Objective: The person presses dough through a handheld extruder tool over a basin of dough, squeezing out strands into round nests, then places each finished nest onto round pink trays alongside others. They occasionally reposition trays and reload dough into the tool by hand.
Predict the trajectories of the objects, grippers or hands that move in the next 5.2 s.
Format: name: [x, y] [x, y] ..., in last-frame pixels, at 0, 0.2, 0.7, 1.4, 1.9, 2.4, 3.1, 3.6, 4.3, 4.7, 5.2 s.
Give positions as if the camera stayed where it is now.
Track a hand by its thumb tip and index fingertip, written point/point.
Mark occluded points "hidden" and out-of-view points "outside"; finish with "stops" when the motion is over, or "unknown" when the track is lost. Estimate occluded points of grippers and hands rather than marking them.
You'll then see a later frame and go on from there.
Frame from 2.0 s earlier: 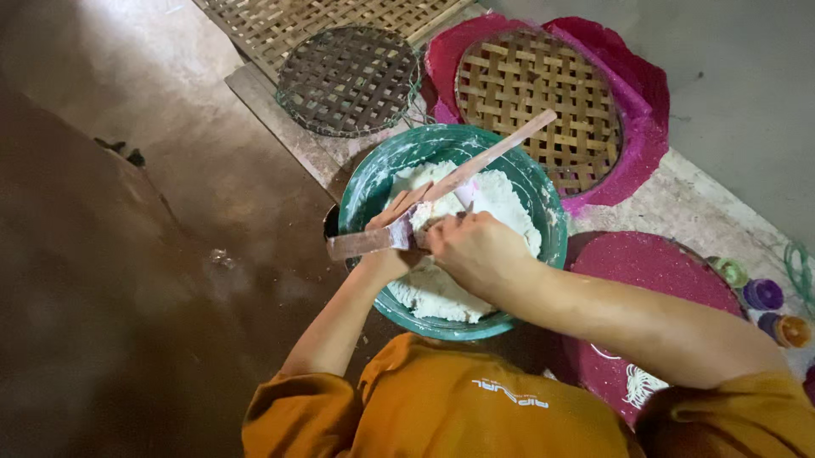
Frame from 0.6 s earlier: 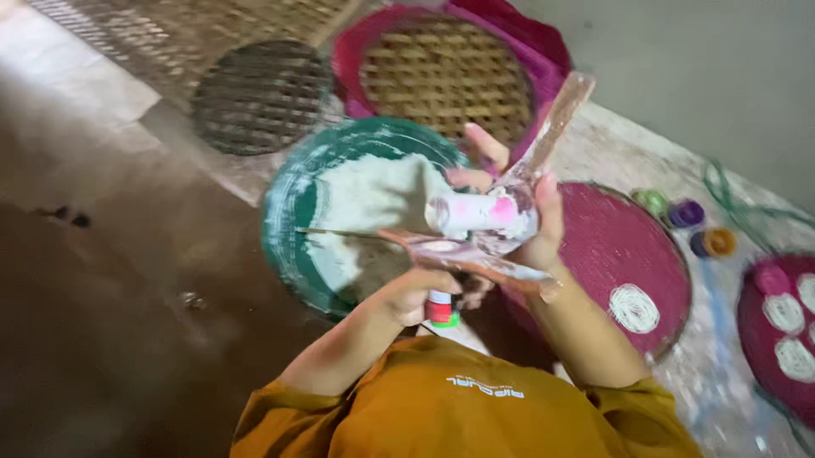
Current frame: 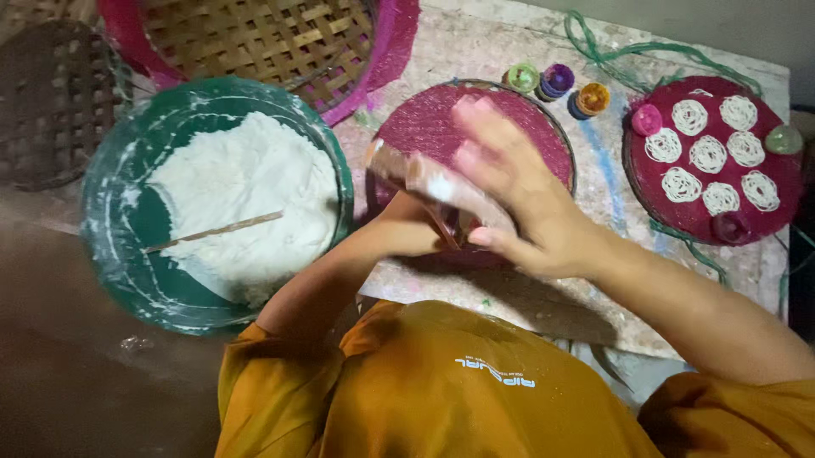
wooden dough press: [446, 201] [492, 190] [617, 181] [467, 184] [466, 185] [443, 187] [455, 160] [588, 170] [674, 200] [674, 191] [661, 180]
white plastic ring: hidden hidden [446, 210] [445, 213] [445, 213] [445, 213] [445, 213] [449, 213] [449, 216] [444, 216] [443, 152]
left hand: [479, 241]/[481, 196] [486, 228]/[482, 171] [445, 243]/[444, 173] [351, 136]/[376, 138] [367, 145]/[385, 150] [347, 134]/[369, 144] [360, 109]/[391, 116] [450, 248]/[442, 176] [459, 196]/[461, 167] [427, 213]/[439, 198] [463, 190]/[442, 101]
right hand: [486, 233]/[474, 155] [546, 251]/[506, 209] [633, 250]/[593, 214] [510, 186]/[532, 232] [504, 188]/[530, 221] [482, 198]/[498, 226] [494, 177]/[508, 189] [622, 225]/[573, 217] [682, 269]/[635, 241] [683, 254]/[629, 242] [631, 241]/[603, 236]

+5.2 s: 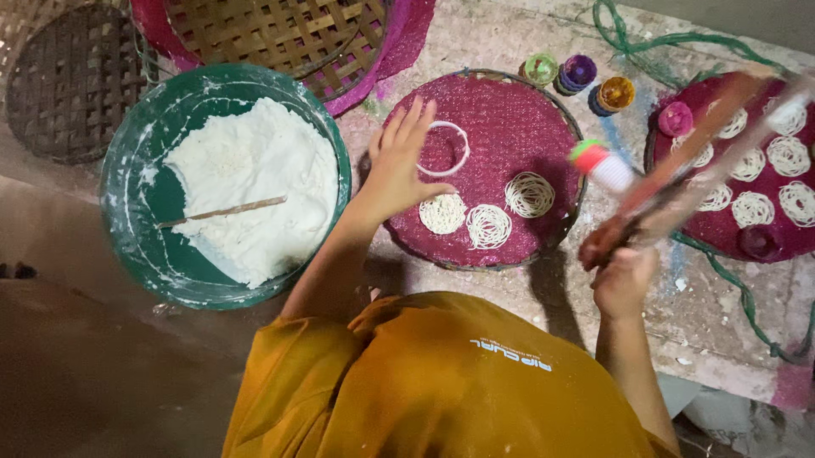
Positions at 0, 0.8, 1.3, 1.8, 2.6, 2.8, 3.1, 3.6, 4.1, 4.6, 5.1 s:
wooden dough press: [669, 191] [387, 319] [293, 178] [217, 197] [321, 204] [325, 202] [310, 194] [212, 183] [66, 209] [103, 150] [106, 148]
flat wooden dough stick: [222, 211] [222, 211] [222, 211] [222, 211] [222, 211] [222, 211] [222, 211] [222, 211] [251, 162] [241, 178] [249, 173]
white plastic ring: [441, 149] [430, 132] [430, 132] [355, 80] [401, 92] stops
white dough strand nest: [488, 226] [488, 226] [488, 226] [488, 226] [470, 236] [494, 241] [489, 215] [168, 190] [71, 217] hidden hidden
left hand: [458, 189]/[436, 97] [265, 348]/[342, 287] [299, 227]/[306, 212] [250, 235]/[258, 235] [331, 258]/[333, 260] [337, 255]/[340, 252] [327, 224]/[325, 216] [236, 177]/[199, 153] [92, 203]/[30, 188] [122, 147]/[47, 122] [125, 153]/[60, 117]
right hand: [627, 255]/[603, 247] [474, 334]/[493, 300] [415, 134]/[420, 87] [401, 161]/[404, 120] [473, 252]/[473, 231] [487, 262]/[499, 235] [488, 231]/[481, 204] [251, 196]/[189, 179] [251, 165]/[242, 162] [220, 186]/[200, 163] [236, 172]/[222, 155]

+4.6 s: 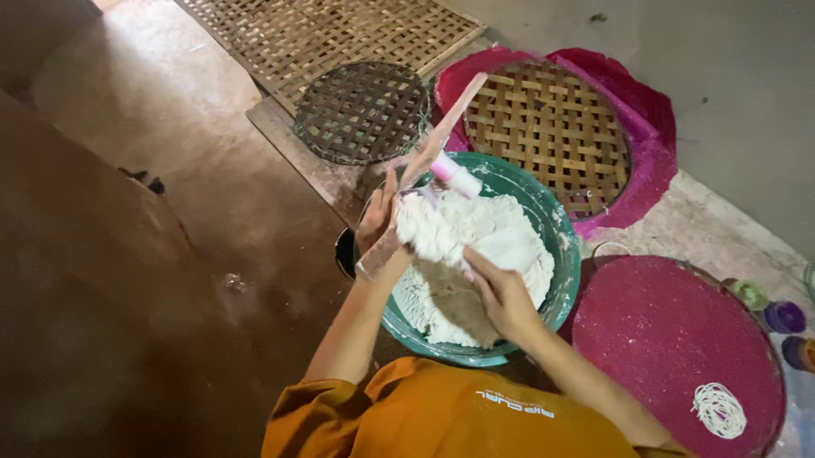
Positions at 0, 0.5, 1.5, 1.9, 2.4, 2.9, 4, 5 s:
wooden dough press: [407, 204] [413, 205] [419, 245] [405, 234] [391, 208] [411, 199] [691, 437] outside
flat wooden dough stick: [458, 265] [478, 269] [472, 241] [464, 234] [472, 207] [478, 217] [427, 303] [427, 303]
left hand: [420, 208]/[390, 168] [418, 213]/[407, 173] [447, 264]/[442, 230] [428, 247]/[426, 208] [417, 227]/[403, 199] [431, 217]/[416, 175] [667, 449]/[657, 417] [704, 365]/[727, 362]
right hand: [469, 275]/[464, 248] [496, 275]/[485, 253] [511, 245]/[509, 237] [535, 247]/[519, 238] [515, 240]/[506, 219] [497, 245]/[483, 214] outside outside

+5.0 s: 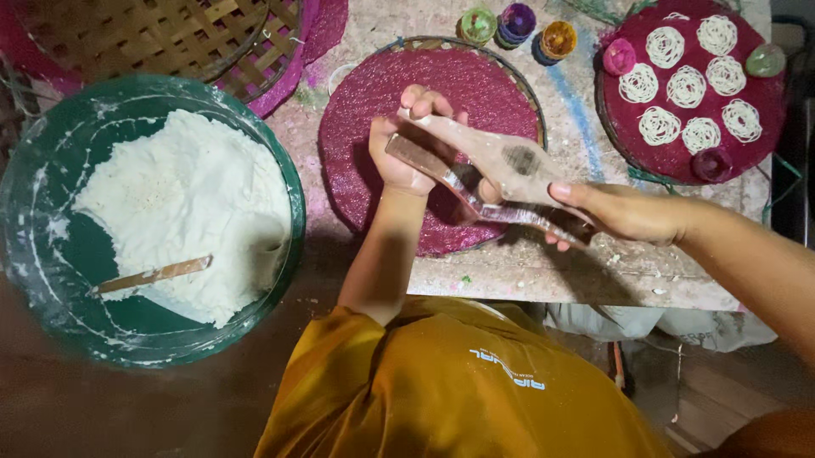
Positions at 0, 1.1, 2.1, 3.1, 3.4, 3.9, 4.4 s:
wooden dough press: [497, 176] [493, 155] [482, 154] [401, 167] [411, 146] [422, 134] [435, 110]
left hand: [394, 124]/[409, 106] [398, 91]/[413, 94] [395, 172]/[404, 135] [260, 119]/[302, 132] [278, 101]/[316, 109] [360, 142]/[378, 140] [340, 166]/[312, 131]
right hand: [558, 184]/[542, 227] [543, 175]/[557, 206] [534, 181]/[521, 211] [454, 176]/[480, 207] [466, 156]/[499, 185] [469, 152]/[483, 170] [498, 127]/[489, 168]

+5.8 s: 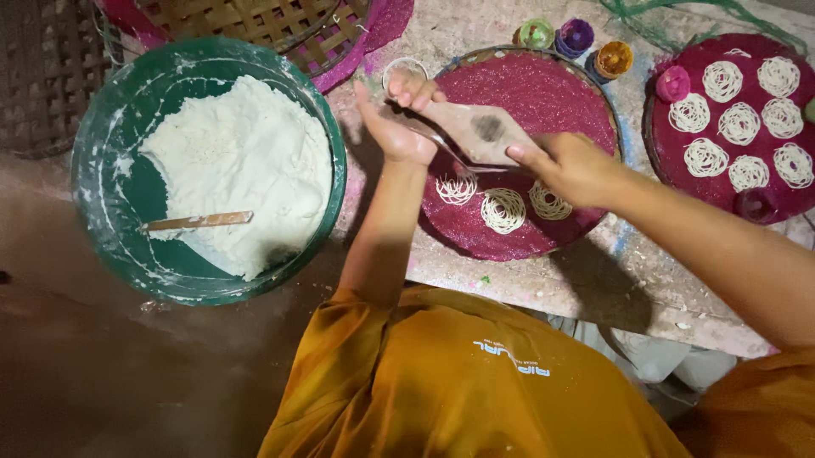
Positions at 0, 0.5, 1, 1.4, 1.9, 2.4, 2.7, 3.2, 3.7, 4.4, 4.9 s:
wooden dough press: [469, 135] [471, 121] [478, 100] [454, 110] [448, 87] [454, 80] [461, 84] [495, 40] [366, 286] [152, 179] [85, 187]
flat wooden dough stick: [197, 221] [197, 221] [197, 221] [197, 221] [197, 221] [197, 221] [197, 221] [197, 221] [197, 221] [197, 221] [167, 194]
left hand: [354, 83]/[393, 99] [365, 67]/[400, 77] [421, 146]/[423, 123] [331, 54]/[377, 55] [332, 46]/[371, 63] [347, 32]/[380, 47] [400, 63]/[442, 76] [433, 90]/[421, 42] [309, 444]/[334, 440] [185, 240]/[191, 225] [130, 191]/[99, 184]
right hand: [511, 152]/[528, 171] [516, 137]/[533, 156] [522, 125]/[531, 145] [508, 113]/[515, 149] [487, 93]/[513, 110] [497, 85]/[523, 107] [509, 94]/[528, 117] [532, 74]/[540, 91] [444, 262]/[446, 192] [221, 65]/[161, 46] [217, 196]/[209, 179]

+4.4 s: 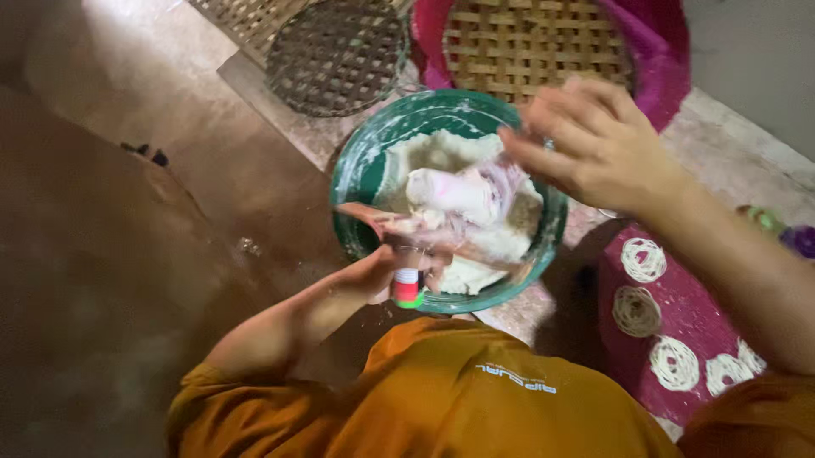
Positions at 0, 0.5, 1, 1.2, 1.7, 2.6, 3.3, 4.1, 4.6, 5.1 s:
wooden dough press: [439, 223] [338, 177] [337, 176] [335, 171] [405, 197] [441, 185] [402, 179] [380, 149] [360, 122] [589, 273]
flat wooden dough stick: [499, 265] [384, 209] [379, 192] [398, 227] [504, 188] hidden [475, 186] [449, 216] [450, 216] [418, 234]
left hand: [434, 282]/[444, 271] [365, 196]/[348, 180] [364, 195]/[356, 185] [363, 189]/[347, 175] [428, 206]/[419, 162] [467, 215]/[464, 177] [446, 206]/[440, 159] [412, 158]/[394, 117] [384, 145]/[363, 118] [525, 309]/[550, 267]
right hand: [541, 168]/[522, 143] [414, 229]/[415, 212] [412, 216]/[413, 209] [428, 238]/[423, 231] [517, 193]/[510, 192] [494, 211]/[485, 200] [544, 215]/[523, 195] [470, 223]/[461, 198] [462, 229]/[452, 206] [723, 244]/[759, 142]

